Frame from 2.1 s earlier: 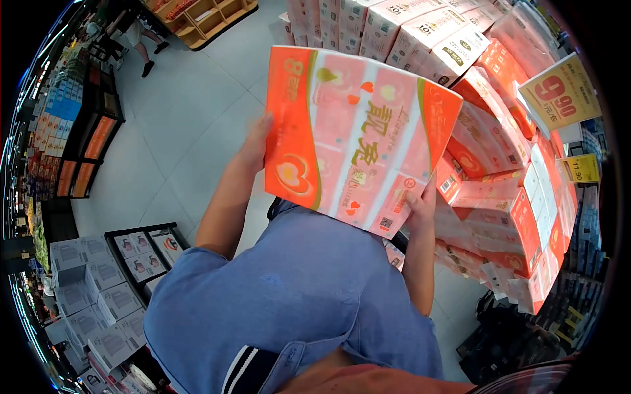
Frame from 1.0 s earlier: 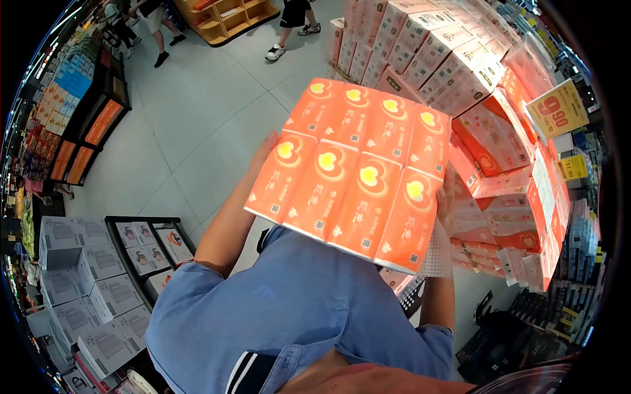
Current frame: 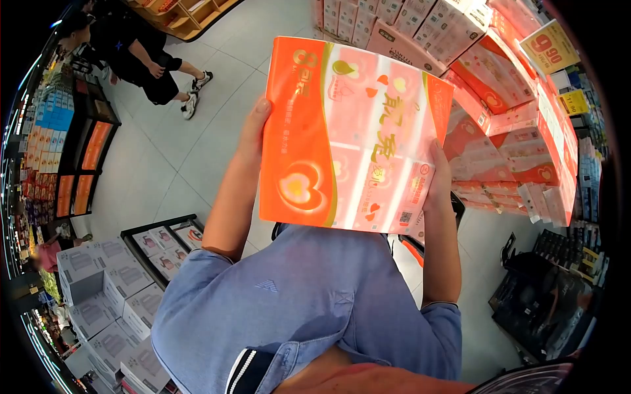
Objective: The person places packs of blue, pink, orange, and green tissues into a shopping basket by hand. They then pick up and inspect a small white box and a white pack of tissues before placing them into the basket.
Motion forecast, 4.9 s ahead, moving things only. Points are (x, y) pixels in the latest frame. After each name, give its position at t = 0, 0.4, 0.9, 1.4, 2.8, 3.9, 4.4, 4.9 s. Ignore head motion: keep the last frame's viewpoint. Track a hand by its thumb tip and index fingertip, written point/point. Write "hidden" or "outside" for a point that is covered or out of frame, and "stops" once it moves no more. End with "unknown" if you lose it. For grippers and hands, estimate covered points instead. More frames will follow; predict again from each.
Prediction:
orange and pink tissue multipack: (352, 138) (350, 147) (287, 147) (327, 159) (454, 224) (448, 235) (440, 250) (456, 264)
black shopping basket with orange handle: (434, 227) (434, 227) (434, 227) (434, 227) (434, 227) (441, 231) (432, 249) (447, 261)
left hand: (266, 96)/(297, 89) (301, 117)/(320, 118) (270, 133)/(296, 129) (243, 116)/(279, 111) (443, 230)/(438, 197) (429, 278)/(419, 268) (400, 269)/(399, 265) (430, 255)/(430, 254)
right hand: (433, 139)/(412, 131) (356, 202)/(390, 141) (312, 209)/(312, 174) (386, 178)/(387, 157) (430, 292)/(426, 287) (426, 301)/(436, 297) (402, 281)/(403, 281) (423, 279)/(425, 278)

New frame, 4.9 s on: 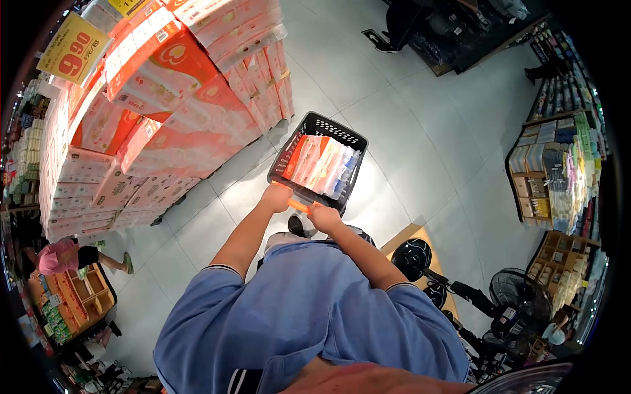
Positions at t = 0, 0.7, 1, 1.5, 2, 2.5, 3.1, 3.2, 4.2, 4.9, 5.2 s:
orange and pink tissue multipack: (312, 164) (345, 69) (332, 39) (313, 9) outside outside outside outside outside outside outside
black shopping basket with orange handle: (318, 164) (328, 102) (326, 80) (321, 52) (308, 26) (287, 14) (269, 0) outside outside outside outside
left hand: (284, 202)/(286, 200) (318, 134)/(313, 124) (318, 108)/(314, 100) (320, 70)/(318, 67) (316, 37)/(308, 29) (293, 30)/(292, 34) (269, 19)/(268, 24) (270, 19)/(269, 24) outside outside outside
right hand: (308, 217)/(312, 212) (344, 135)/(345, 131) (345, 110)/(344, 105) (350, 71)/(346, 68) (340, 30)/(335, 29) (314, 8)/(313, 8) outside outside outside outside outside

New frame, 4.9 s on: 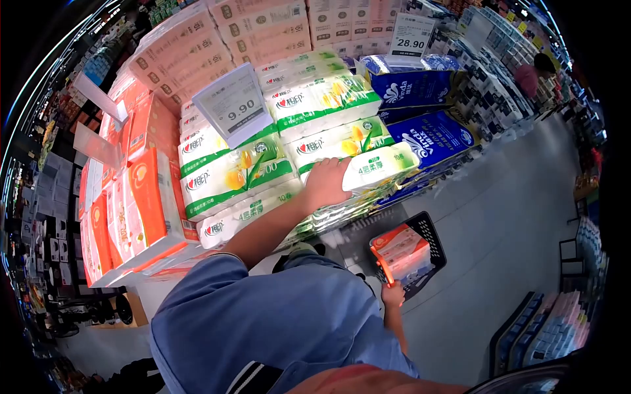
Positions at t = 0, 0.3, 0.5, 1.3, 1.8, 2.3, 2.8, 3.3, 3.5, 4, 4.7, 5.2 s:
orange and pink tissue multipack: (399, 249) (473, 283) (473, 283) (473, 283) (473, 283) (438, 259) (434, 256) (436, 259) (434, 258) (430, 256) (453, 255) (476, 238)
black shopping basket with orange handle: (407, 255) (429, 276) (429, 276) (429, 276) (429, 276) (435, 261) (433, 257) (432, 258) (430, 256) (425, 259) (447, 251) (469, 235)
green and white tissue pack: (367, 171) (421, 212) (453, 267) (462, 256) (448, 243) (447, 241) (447, 235) (432, 242) (424, 242) (415, 246) (462, 240) (490, 221)
left hand: (349, 194)/(349, 160) (376, 225)/(384, 181) (412, 273)/(417, 223) (388, 243)/(393, 232) (388, 242)/(390, 237) (427, 236)/(418, 216) (420, 248)/(417, 229) (402, 261)/(398, 245) (395, 259)/(394, 240) (389, 253)/(391, 241) (409, 271)/(420, 255) (436, 255)/(449, 240)
right hand: (384, 285)/(394, 283) (404, 274)/(412, 267) (448, 280)/(440, 255) (472, 276)/(466, 252) (456, 261)/(452, 249) (396, 295)/(404, 286) (394, 296)/(399, 290) (392, 296)/(398, 290) (391, 297)/(397, 291) (394, 296)/(396, 291) (417, 277)/(421, 274) (446, 262)/(450, 259)

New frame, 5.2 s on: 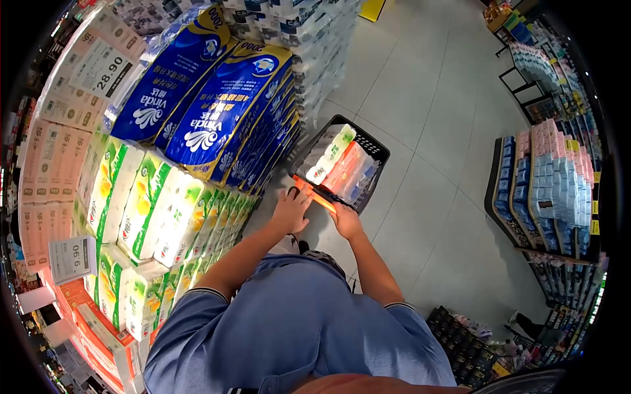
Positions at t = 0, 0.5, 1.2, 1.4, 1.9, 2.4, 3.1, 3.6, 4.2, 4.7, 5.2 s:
orange and pink tissue multipack: (345, 168) (369, 125) (405, 87) (407, 73) (406, 46) (404, 29) (404, 15) (392, 5) outside outside outside
black shopping basket with orange handle: (341, 165) (364, 123) (397, 86) (399, 74) (399, 47) (400, 29) (399, 16) (388, 6) outside outside outside
green and white tissue pack: (328, 153) (351, 110) (387, 76) (389, 64) (391, 37) (390, 22) (391, 11) (381, 1) outside outside outside
left hand: (305, 220)/(311, 194) (336, 164)/(346, 148) (375, 112)/(379, 101) (380, 97)/(383, 86) (391, 69)/(393, 58) (394, 48)/(394, 39) (397, 30)/(394, 23) (392, 20)/(389, 14) (391, 10)/(385, 4) (380, 1)/(380, 1) outside
right hand: (331, 213)/(335, 205) (358, 175)/(364, 169) (394, 127)/(399, 114) (405, 112)/(405, 100) (415, 81)/(416, 69) (441, 85)/(441, 91) (427, 46)/(426, 49) (405, 18)/(403, 15) (397, 10)/(396, 5) (390, 2)/outside outside

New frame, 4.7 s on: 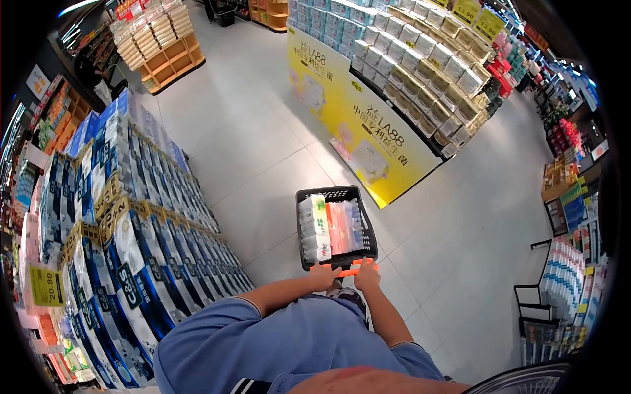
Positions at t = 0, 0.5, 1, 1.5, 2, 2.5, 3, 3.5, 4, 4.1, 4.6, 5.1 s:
orange and pink tissue multipack: (338, 228) (326, 191) (315, 155) (310, 134) (311, 122) (310, 120) (309, 119) stops
black shopping basket with orange handle: (335, 228) (323, 190) (311, 156) (307, 137) (305, 124) stops
green and white tissue pack: (315, 228) (308, 191) (296, 153) (292, 129) (296, 116) (295, 113) stops
small white and gold pack: (410, 36) (410, 36) (410, 36) (410, 36) (410, 36) (422, 13) (421, 5) (379, 42) (352, 95) (351, 96) (371, 87) (347, 87)
left hand: (330, 279)/(339, 269) (322, 231)/(324, 223) (307, 176)/(307, 174) (297, 146)/(299, 142) (294, 128)/(291, 126) (295, 124)/(290, 124) (296, 124)/(291, 125) (354, 62)/(350, 66) (357, 82)/(349, 83) (354, 87)/(342, 82) (372, 83)/(368, 81) (341, 80)/(342, 82)
right hand: (359, 275)/(367, 258) (348, 225)/(351, 217) (341, 178)/(342, 164) (357, 138)/(359, 140) (400, 30)/(404, 27) (408, 35)/(413, 32) (425, 16)/(427, 19) (384, 37)/(383, 40) (362, 79)/(360, 82) (362, 83)/(362, 82) (375, 80)/(379, 84) (346, 81)/(352, 84)

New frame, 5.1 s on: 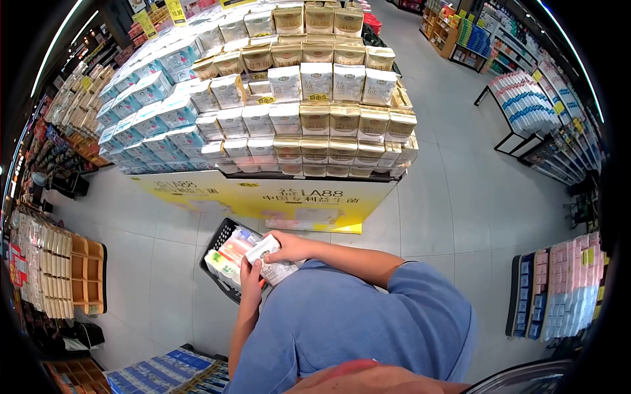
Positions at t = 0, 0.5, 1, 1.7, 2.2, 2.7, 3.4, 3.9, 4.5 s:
small white and gold pack: (271, 259) (248, 281) (254, 276) (291, 229) (317, 242) (357, 229) (425, 243) (323, 287) (224, 292)
left hand: (258, 259)/(257, 251) (235, 282)/(236, 274) (250, 286)/(246, 276) (269, 246)/(270, 225) (300, 266)/(297, 239) (336, 245)/(327, 228) (436, 259)/(426, 222) (332, 303)/(314, 296) (225, 295)/(222, 301)
right hand: (266, 260)/(266, 239) (256, 293)/(259, 274) (257, 272)/(260, 256) (320, 211)/(310, 202) (345, 226)/(323, 229) (378, 224)/(370, 205) (435, 224)/(421, 222) (354, 267)/(345, 276) (327, 268)/(332, 270)

